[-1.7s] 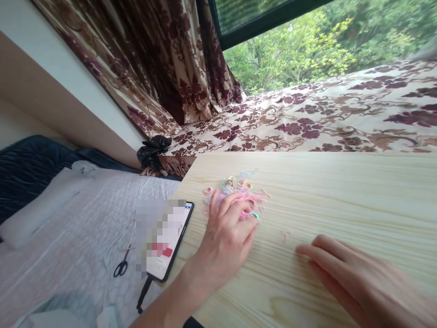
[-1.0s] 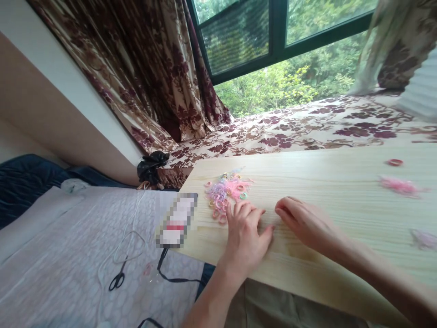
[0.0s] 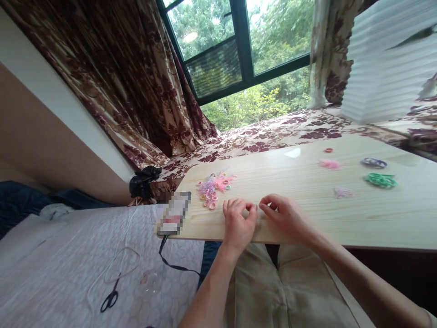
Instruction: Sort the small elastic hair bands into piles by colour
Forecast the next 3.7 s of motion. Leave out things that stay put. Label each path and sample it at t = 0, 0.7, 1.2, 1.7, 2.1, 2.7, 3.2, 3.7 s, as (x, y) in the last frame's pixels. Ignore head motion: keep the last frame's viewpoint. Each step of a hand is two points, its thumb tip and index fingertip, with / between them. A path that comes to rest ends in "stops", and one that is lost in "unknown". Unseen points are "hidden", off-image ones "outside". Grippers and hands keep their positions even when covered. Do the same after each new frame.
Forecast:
thin pink elastic band: (259, 206) (258, 203) (254, 206) (254, 205) (256, 205) (258, 204) (318, 192) (349, 166)
left hand: (253, 204)/(256, 212) (246, 202)/(251, 208) (248, 202)/(253, 208) (249, 202)/(253, 208) (246, 200)/(252, 209) (242, 198)/(246, 213) (245, 201)/(248, 211) (247, 204)/(249, 208)
right hand: (262, 203)/(261, 209) (261, 203)/(259, 206) (258, 207)/(257, 207) (257, 205)/(257, 210) (258, 203)/(257, 211) (259, 202)/(259, 210) (321, 189)/(319, 197) (352, 162)/(349, 169)

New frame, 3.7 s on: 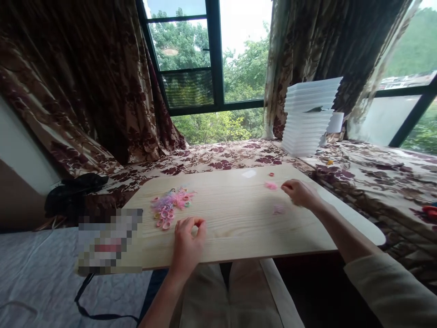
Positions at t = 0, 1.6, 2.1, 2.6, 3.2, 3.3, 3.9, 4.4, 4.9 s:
pile of mixed-colour hair bands: (170, 205) (170, 205) (179, 200) (189, 205) (186, 210) (188, 210) (207, 206) (210, 209) (210, 205)
left hand: (202, 221)/(204, 225) (165, 228)/(165, 217) (178, 197)/(166, 190) (191, 176)/(193, 177) (179, 224)/(171, 193) (181, 229)/(173, 196) (190, 181)/(185, 183) (207, 199)/(207, 197) (203, 225)/(208, 220)
right hand: (282, 185)/(281, 190) (221, 218)/(219, 220) unknown

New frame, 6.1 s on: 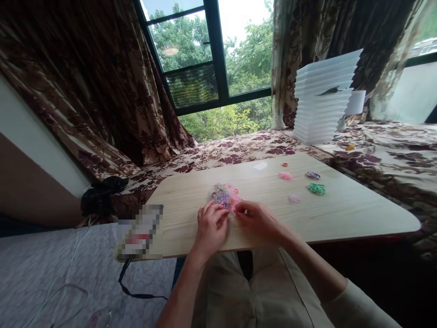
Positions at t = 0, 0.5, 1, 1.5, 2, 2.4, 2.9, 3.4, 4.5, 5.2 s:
thick pink hair tie: (233, 213) (235, 207) (280, 184) (282, 186) (279, 187) stops
left hand: (224, 217)/(229, 212) (224, 216)/(229, 213) (224, 216)/(228, 214) (222, 214)/(223, 209) (215, 211)/(218, 206) (210, 214)/(214, 212) (212, 214)/(214, 211) (217, 215)/(221, 213) (207, 209)/(211, 211) (218, 215)/(222, 218)
right hand: (237, 212)/(235, 217) (241, 209)/(236, 209) (282, 183)/(276, 183) (283, 184)/(281, 187) (269, 189)/(264, 191) (245, 205)/(240, 208) (243, 209)/(238, 212) (242, 207)/(237, 210) (235, 206)/(231, 209) (228, 213)/(228, 220)

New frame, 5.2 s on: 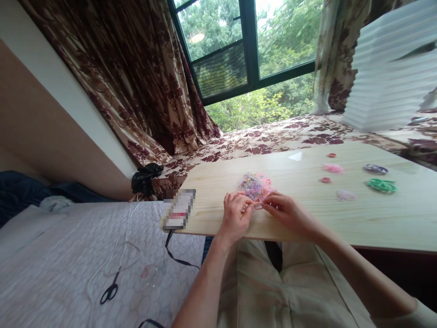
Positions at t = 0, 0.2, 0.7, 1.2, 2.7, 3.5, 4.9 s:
thick pink hair tie: (258, 206) (259, 203) (332, 180) (329, 180) stops
left hand: (251, 204)/(255, 208) (246, 201)/(252, 203) (238, 201)/(242, 200) (239, 201)/(242, 200) (256, 200)/(259, 200) (255, 192)/(258, 195) (259, 193)/(262, 195)
right hand: (262, 203)/(261, 210) (264, 201)/(262, 209) (332, 178)/(324, 180) (333, 177)/(330, 182) (282, 198)/(272, 197) (282, 197)/(272, 197) (273, 197)/(270, 202)

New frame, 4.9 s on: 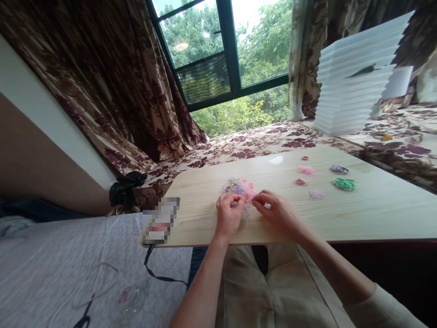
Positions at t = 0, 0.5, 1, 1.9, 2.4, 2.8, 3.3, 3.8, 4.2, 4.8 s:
thin pink elastic band: hidden (249, 201) (250, 202) (249, 201) (254, 201) (319, 182) (316, 168) hidden hidden hidden
left hand: (242, 198)/(244, 200) (241, 198)/(244, 202) (240, 197)/(243, 204) (243, 198)/(245, 206) (237, 195)/(242, 205) (239, 199)/(242, 205) (239, 199)/(242, 203) (238, 199)/(242, 202) (234, 198)/(239, 199) (232, 197)/(237, 197)
right hand: (254, 201)/(252, 206) (254, 201)/(255, 210) (254, 200)/(253, 209) (253, 201)/(252, 208) (256, 199)/(254, 206) (320, 180)/(316, 184) (319, 167)/(318, 171) (319, 165)/(316, 169) (262, 197)/(259, 200) (256, 203)/(254, 206)

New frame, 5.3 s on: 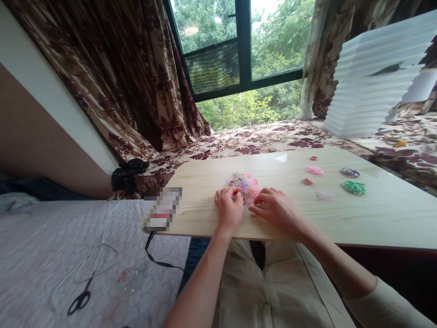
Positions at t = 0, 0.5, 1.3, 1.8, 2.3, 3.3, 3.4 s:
left hand: (237, 192)/(242, 192) (237, 192)/(243, 192) (249, 198)/(254, 194) (250, 197)/(252, 200) stops
right hand: (251, 206)/(255, 206) (256, 201)/(256, 207) (258, 195)/(259, 202) (258, 195)/(259, 202) (258, 194)/(256, 194) (260, 195)/(257, 198) (260, 195)/(257, 198)

